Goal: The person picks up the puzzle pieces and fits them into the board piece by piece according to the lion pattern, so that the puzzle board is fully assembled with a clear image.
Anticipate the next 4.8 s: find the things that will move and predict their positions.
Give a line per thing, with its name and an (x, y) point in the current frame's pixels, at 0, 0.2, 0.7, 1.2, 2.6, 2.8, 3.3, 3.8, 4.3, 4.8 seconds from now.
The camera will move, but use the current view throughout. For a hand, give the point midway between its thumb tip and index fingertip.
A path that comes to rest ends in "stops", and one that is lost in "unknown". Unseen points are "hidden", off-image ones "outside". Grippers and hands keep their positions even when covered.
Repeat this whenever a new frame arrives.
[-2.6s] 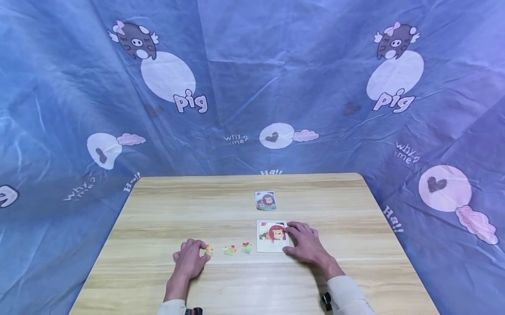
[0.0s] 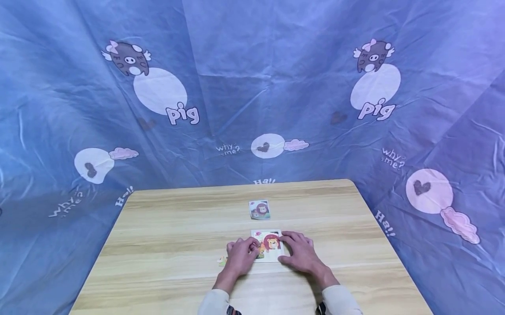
left hand: (263, 251) (262, 252) (262, 252) (265, 254) (265, 257) (265, 256) (263, 254) (246, 254) (238, 258) (228, 263)

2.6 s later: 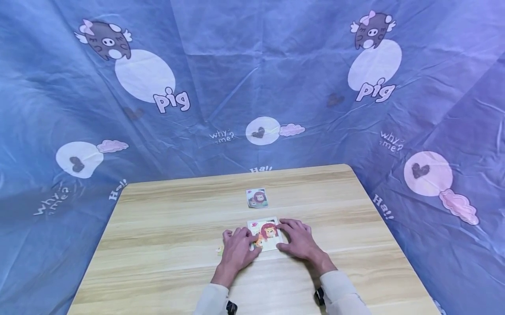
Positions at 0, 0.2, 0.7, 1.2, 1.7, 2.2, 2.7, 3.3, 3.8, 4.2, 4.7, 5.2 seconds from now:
yellow-green puzzle piece with red tip: (219, 250) (219, 250) (219, 250) (219, 250) (219, 250) (219, 250) (221, 250) (228, 249) (244, 247) (259, 244) (268, 245) (269, 244)
left hand: (263, 245) (263, 244) (261, 242) (244, 243) (236, 247) (226, 252) (224, 256) (227, 251) (245, 247) (259, 245) (268, 246) (270, 247)

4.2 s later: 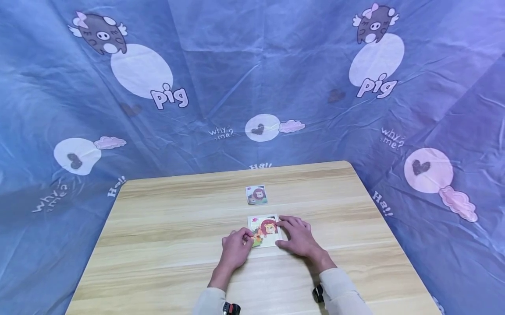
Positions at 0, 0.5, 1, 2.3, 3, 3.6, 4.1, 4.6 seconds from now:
yellow-green puzzle piece with red tip: (256, 240) (266, 241) stops
left hand: (257, 241) (266, 241) (268, 243) (268, 245) (268, 242) (267, 242) (257, 243) (246, 246)

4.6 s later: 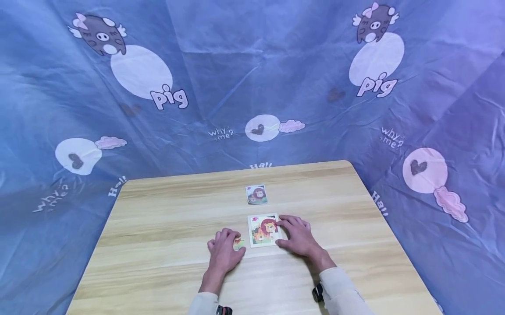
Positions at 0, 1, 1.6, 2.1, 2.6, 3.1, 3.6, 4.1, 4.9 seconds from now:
green puzzle piece with red patch: (238, 243) (237, 243) (245, 241) (261, 240) (267, 238) (272, 236) (276, 236) stops
left hand: (246, 245) (244, 248) (250, 241) (264, 237) (272, 236) (277, 234) stops

